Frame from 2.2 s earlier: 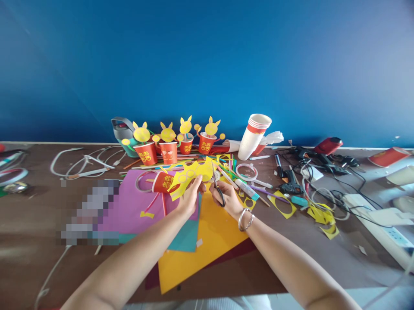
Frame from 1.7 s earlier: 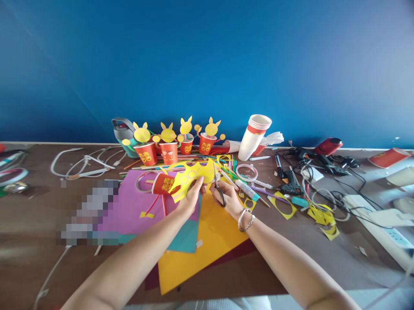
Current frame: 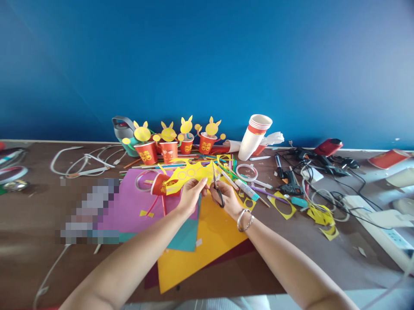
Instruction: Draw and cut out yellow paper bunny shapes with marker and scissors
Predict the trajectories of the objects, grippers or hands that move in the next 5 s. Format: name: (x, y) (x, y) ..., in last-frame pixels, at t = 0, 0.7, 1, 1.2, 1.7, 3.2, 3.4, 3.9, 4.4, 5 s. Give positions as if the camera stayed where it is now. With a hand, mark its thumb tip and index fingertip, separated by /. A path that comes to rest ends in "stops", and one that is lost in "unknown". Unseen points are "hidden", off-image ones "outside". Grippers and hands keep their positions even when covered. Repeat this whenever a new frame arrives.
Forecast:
jagged yellow paper piece: (191, 174) (189, 172) (190, 172) (189, 172) (189, 171) (189, 167) stops
left hand: (207, 179)/(207, 187) (206, 178)/(205, 187) (205, 177)/(204, 187) (204, 176)/(202, 186) (205, 176)/(202, 187) (203, 175)/(199, 184) (202, 175)/(199, 184) (201, 174)/(198, 183) stops

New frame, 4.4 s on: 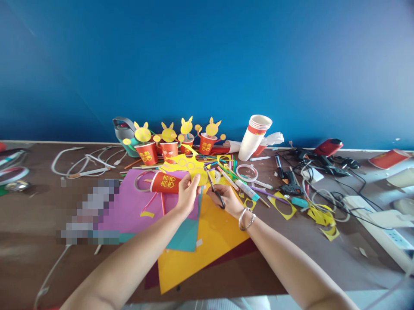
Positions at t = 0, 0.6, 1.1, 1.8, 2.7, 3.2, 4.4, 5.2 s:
jagged yellow paper piece: (189, 165) (189, 164) (191, 164) (198, 164) (200, 163) (199, 163) (201, 164) (204, 164)
left hand: (201, 175)/(197, 182) (200, 174)/(199, 180) (205, 178)/(201, 181) (208, 181)/(204, 185) (208, 181)/(205, 185) (206, 179)/(204, 183) stops

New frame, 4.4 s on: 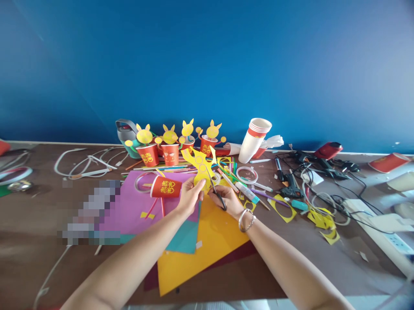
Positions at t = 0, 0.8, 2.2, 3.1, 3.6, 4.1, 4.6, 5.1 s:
jagged yellow paper piece: (202, 166) (205, 166) (211, 165) (215, 166) (216, 166) (218, 167) (219, 168) (221, 169)

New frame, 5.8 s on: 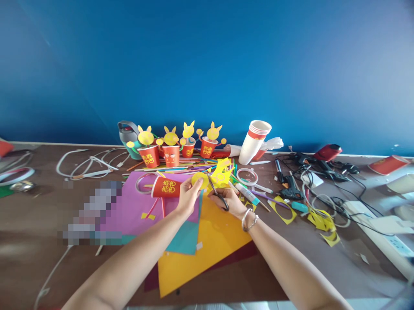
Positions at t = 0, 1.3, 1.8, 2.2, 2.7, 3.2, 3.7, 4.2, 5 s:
black-handled scissors: (215, 191) (216, 191) (216, 192) (216, 191) (216, 191) (217, 191) (216, 191) (229, 186) (229, 186)
round yellow paper cutout: (199, 181) (202, 183) (203, 183) (203, 183) (204, 184) (204, 183) (203, 183) (212, 190) (212, 184)
left hand: (204, 179)/(203, 182) (207, 182)/(204, 182) (207, 182)/(204, 183) (207, 182)/(204, 182) (208, 183)/(206, 184) (208, 183)/(206, 184) (208, 183)/(205, 184) (218, 195)/(216, 191) (211, 185)/(206, 188)
right hand: (209, 199)/(209, 199) (209, 200)/(210, 197) (208, 199)/(210, 197) (208, 199)/(211, 198) (209, 199)/(211, 196) (209, 198)/(212, 197) (209, 199)/(212, 198) (219, 188)/(221, 182) (218, 188)/(222, 181)

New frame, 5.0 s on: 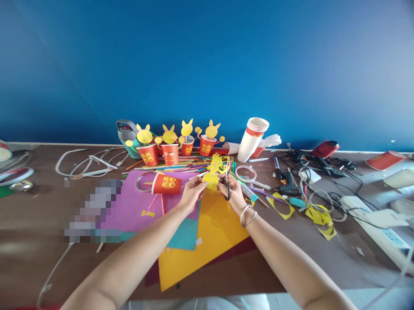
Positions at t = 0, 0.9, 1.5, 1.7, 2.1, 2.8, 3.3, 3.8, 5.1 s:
black-handled scissors: (228, 183) (226, 184) (228, 182) (232, 179) (229, 182) (226, 184) (228, 182) (220, 186) (216, 188)
left hand: (209, 182)/(204, 185) (211, 182)/(206, 187) (214, 187)/(213, 186) (217, 189)/(214, 187) (210, 183)/(207, 186) (210, 182)/(209, 184) (214, 185)/(211, 187) (209, 180)/(205, 183) (209, 181)/(205, 184)
right hand: (217, 184)/(220, 178) (217, 186)/(220, 180) (218, 184)/(221, 178) (220, 183)/(224, 176) (218, 185)/(221, 179) (216, 186)/(220, 181) (218, 184)/(219, 178) (211, 192)/(212, 183) (208, 195)/(211, 190)

